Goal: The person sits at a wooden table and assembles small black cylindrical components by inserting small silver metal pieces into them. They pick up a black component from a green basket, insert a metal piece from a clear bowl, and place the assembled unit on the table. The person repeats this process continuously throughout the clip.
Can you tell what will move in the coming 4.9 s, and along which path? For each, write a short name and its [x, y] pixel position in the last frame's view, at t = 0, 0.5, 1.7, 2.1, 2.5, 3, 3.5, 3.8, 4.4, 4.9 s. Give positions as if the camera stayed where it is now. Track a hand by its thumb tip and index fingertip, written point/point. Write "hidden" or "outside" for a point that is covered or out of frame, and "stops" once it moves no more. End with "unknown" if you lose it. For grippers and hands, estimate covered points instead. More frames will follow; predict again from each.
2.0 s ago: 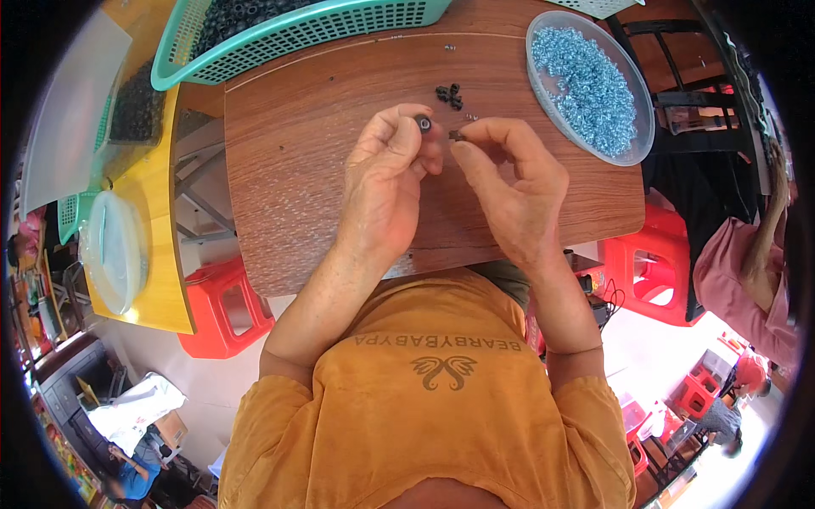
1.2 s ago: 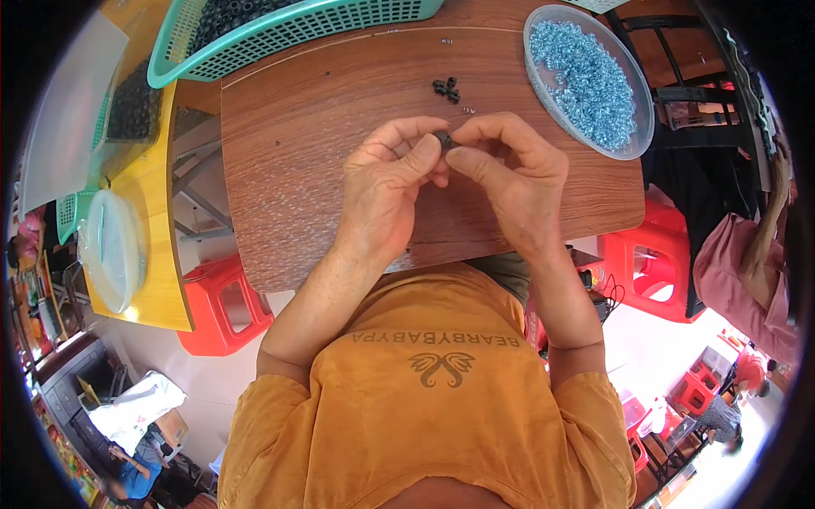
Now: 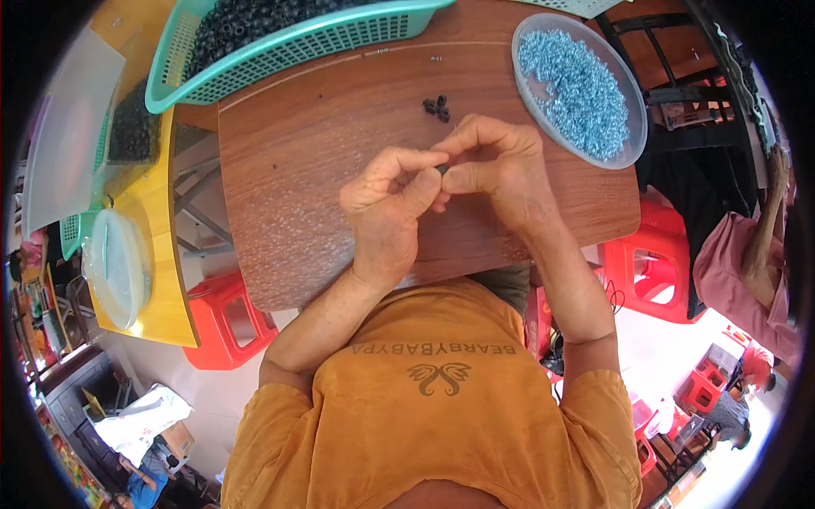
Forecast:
black cylindrical cap: [442, 169] [428, 157] hidden hidden hidden hidden hidden hidden hidden hidden
black cylindrical cap: hidden hidden hidden hidden [396, 65] [417, 129] [416, 138] [398, 128] [392, 124] [403, 123]
small silver spring: [437, 57] [437, 57] [437, 57] [437, 57] [437, 57] [437, 57] [437, 57] [437, 57] [438, 70] [430, 118]
left hand: [437, 172]/[440, 162] [420, 153]/[409, 134] [314, 8]/outside outside [387, 45]/[397, 49] [410, 129]/[410, 114] [410, 144]/[413, 125] [393, 129]/[395, 119] [390, 127]/[391, 114] [399, 123]/[401, 114]
right hand: [443, 178]/[437, 154] [434, 174]/[423, 145] [517, 2]/outside [538, 50]/[531, 42] [477, 102]/[470, 75] [435, 141]/[436, 123] [430, 151]/[434, 136] [451, 102]/[452, 86] [450, 76]/[453, 74] [447, 111]/[448, 105]

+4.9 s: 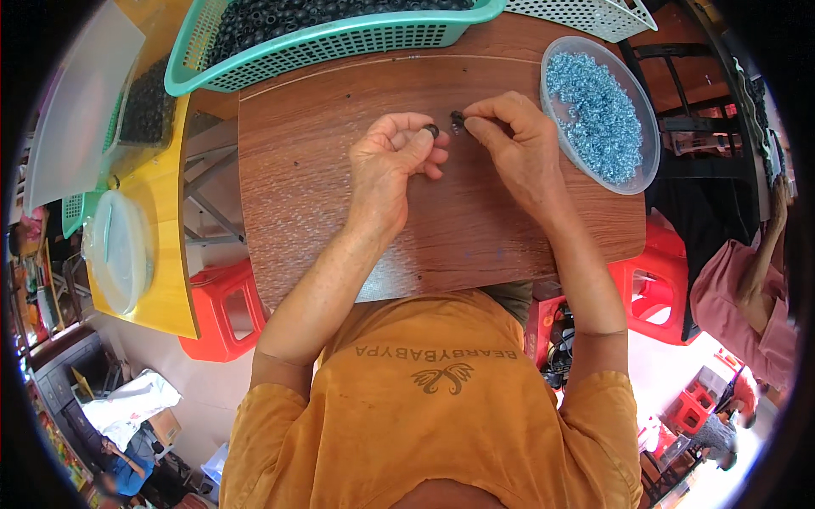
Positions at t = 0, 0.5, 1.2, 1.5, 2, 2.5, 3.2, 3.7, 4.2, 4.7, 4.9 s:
black cylindrical cap: [430, 131] [423, 128] [410, 127] [406, 125] [409, 125] [435, 147] [471, 197] [441, 158] [443, 157] [448, 161] [448, 162]
small black plug: hidden hidden hidden hidden hidden hidden hidden hidden hidden [464, 139] [456, 158]
small silver spring: [411, 57] [411, 57] [411, 57] [411, 57] [415, 59] [436, 102] [473, 198] [442, 158] [444, 157] [451, 161] hidden
left hand: [427, 131]/[428, 122] [422, 127]/[422, 121] [404, 127]/[409, 119] [402, 126]/[405, 119] [404, 126]/[407, 119] [434, 149]/[433, 135] [465, 198]/[468, 185] [432, 157]/[440, 147] [432, 157]/[442, 148] [439, 159]/[449, 149] [438, 160]/[448, 148]
right hand: [475, 125]/[476, 119] [475, 135]/[475, 126] [414, 68]/[417, 64] [412, 70]/[420, 62] [427, 71]/[433, 72] [449, 151]/[457, 142] [482, 182]/[488, 194] [470, 106]/[480, 110] [491, 109]/[489, 103] [473, 140]/[465, 133] [466, 155]/[458, 145]

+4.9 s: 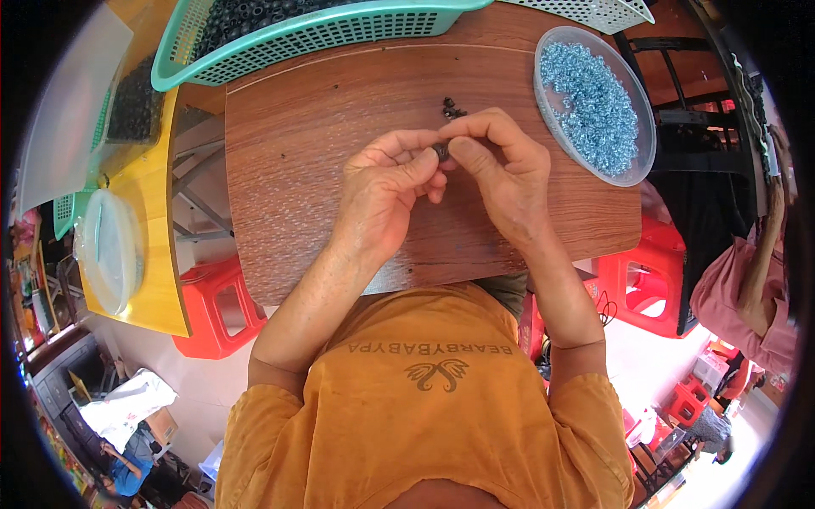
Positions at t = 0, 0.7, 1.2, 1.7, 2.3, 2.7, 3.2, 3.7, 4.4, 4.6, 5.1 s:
black cylindrical cap: [439, 151] [445, 156] [450, 170] [439, 154] [437, 158] [441, 172] [447, 156] hidden hidden hidden hidden
black cylindrical cap: hidden hidden hidden hidden hidden hidden hidden hidden [337, 6] [390, 118] [418, 149]
left hand: [428, 150]/[439, 137] [440, 158]/[443, 141] [445, 172]/[450, 156] [433, 162]/[436, 142] [436, 169]/[427, 138] [437, 167]/[414, 114] [422, 162]/[399, 115] [326, 8]/outside [335, 8]/outside [385, 114]/[392, 103] [410, 148]/[422, 140]
right hand: [458, 145]/[450, 135] [462, 166]/[464, 150] [461, 175]/[457, 144] [452, 164]/[450, 131] [449, 161]/[442, 135] [456, 191]/[435, 152] [452, 170]/[444, 150] outside [504, 97]/[499, 84] [490, 143]/[491, 131] [481, 149]/[488, 144]

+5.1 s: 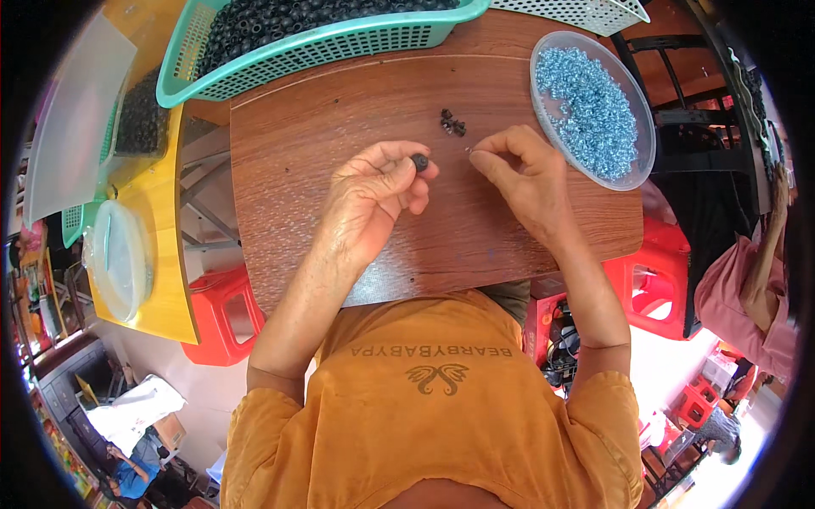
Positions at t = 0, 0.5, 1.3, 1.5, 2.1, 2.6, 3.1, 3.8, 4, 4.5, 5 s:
black cylindrical cap: [418, 162] [426, 166] [430, 163] [432, 166] [443, 179] [414, 155] [416, 152] [430, 166] [439, 173] [439, 177] [443, 180]
small black plug: hidden hidden hidden hidden hidden [415, 189] [433, 180] [461, 167] [458, 168] [450, 178] [453, 183]
small silver spring: [469, 150] [437, 150] [432, 177] [444, 172] [429, 162] [417, 154] [419, 150] [433, 166] [443, 173] hidden hidden
left hand: [410, 161]/[422, 153] [429, 176]/[426, 156] [417, 160]/[428, 151] [426, 166]/[432, 155] [438, 179]/[442, 168] [403, 154]/[418, 149] [400, 152]/[420, 148] [419, 167]/[428, 156] [432, 174]/[437, 161] [437, 179]/[438, 165] [439, 181]/[439, 165]
right hand: [480, 159]/[487, 155] [447, 164]/[454, 161] [446, 191]/[450, 178] [457, 183]/[458, 179] [453, 175]/[460, 181] [458, 182]/[458, 170] [438, 207]/[429, 182] [468, 179]/[465, 164] [469, 176]/[466, 157] [458, 191]/[456, 173] [461, 189]/[459, 171]

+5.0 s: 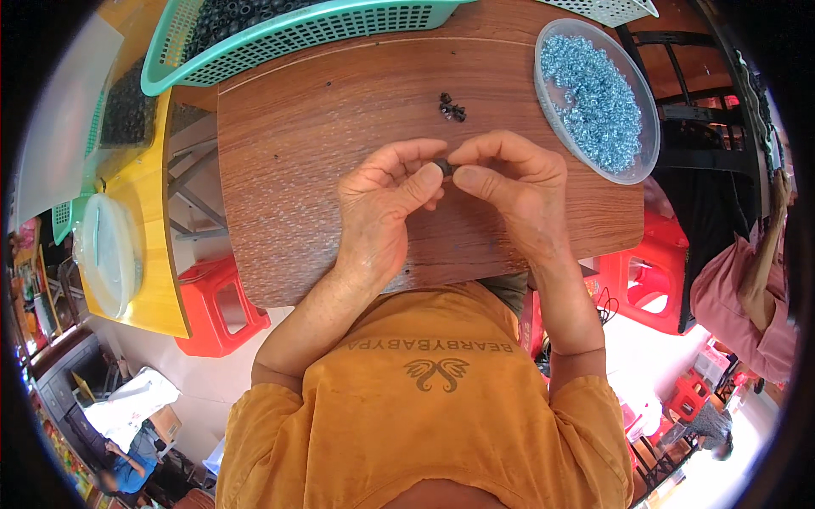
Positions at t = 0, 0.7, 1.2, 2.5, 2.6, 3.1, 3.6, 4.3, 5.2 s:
black cylindrical cap: [441, 168] [435, 164] [444, 170] outside outside hidden hidden hidden hidden
black cylindrical cap: hidden hidden hidden hidden hidden hidden outside [397, 144] [426, 163]
small black plug: hidden hidden hidden hidden hidden hidden hidden [464, 118] [436, 164]
left hand: [436, 169]/[437, 152] [433, 162]/[421, 128] [442, 163]/[432, 126] [264, 18]/[260, 8] [266, 16]/[261, 8] [276, 24]/[279, 11] outside [385, 138]/[398, 137] [431, 177]/[428, 152]
right hand: [460, 177]/[458, 158] [450, 181]/[437, 152] [455, 183]/[445, 152] outside outside outside [479, 119]/[481, 109] [476, 126]/[482, 121] [448, 172]/[449, 170]

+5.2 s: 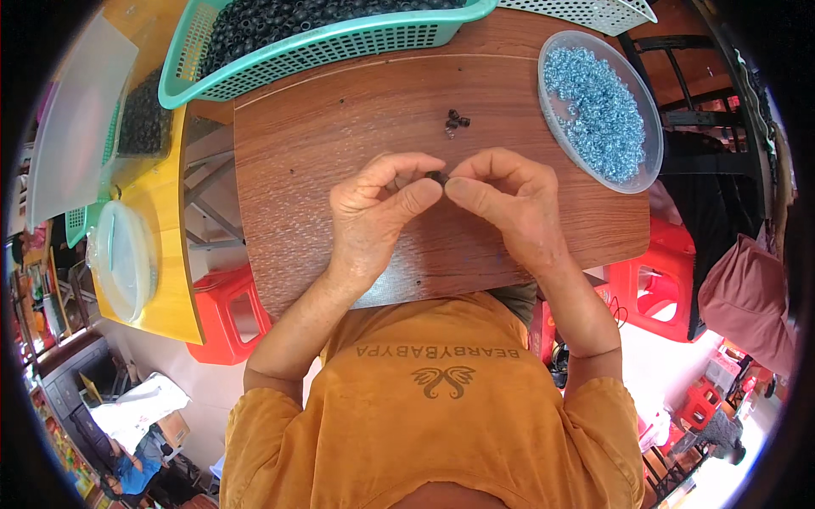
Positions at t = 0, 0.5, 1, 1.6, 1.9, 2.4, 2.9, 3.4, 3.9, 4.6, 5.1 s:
black cylindrical cap: [434, 178] [436, 185] [432, 180] [418, 171] [411, 172] [422, 181] [434, 188] [415, 157] [433, 160] [446, 185] [449, 183]
small black plug: [444, 179] [447, 189] [448, 188] [418, 190] [404, 192] [383, 194] [394, 205] [408, 191] [427, 190] [457, 190] [463, 189]
small silver spring: [450, 132] [450, 132] [450, 132] [450, 132] [447, 132] [437, 175] hidden hidden hidden hidden hidden
left hand: [439, 191]/[436, 167] [442, 202]/[444, 170] [433, 195]/[434, 171] [410, 173]/[421, 162] [407, 175]/[413, 162] [423, 185]/[424, 167] [436, 195]/[439, 180] [400, 159]/[422, 152] [419, 161]/[445, 152] [444, 194]/[441, 169] [447, 189]/[449, 169]
right hand: [455, 186]/[457, 184] [462, 186]/[457, 193] [464, 185]/[460, 196] [459, 155]/[472, 149] [455, 143]/[465, 139] [450, 181]/[455, 184] [446, 186]/[455, 201] [442, 205]/[444, 197] [439, 200]/[439, 189] [469, 202]/[471, 187] [473, 199]/[473, 185]

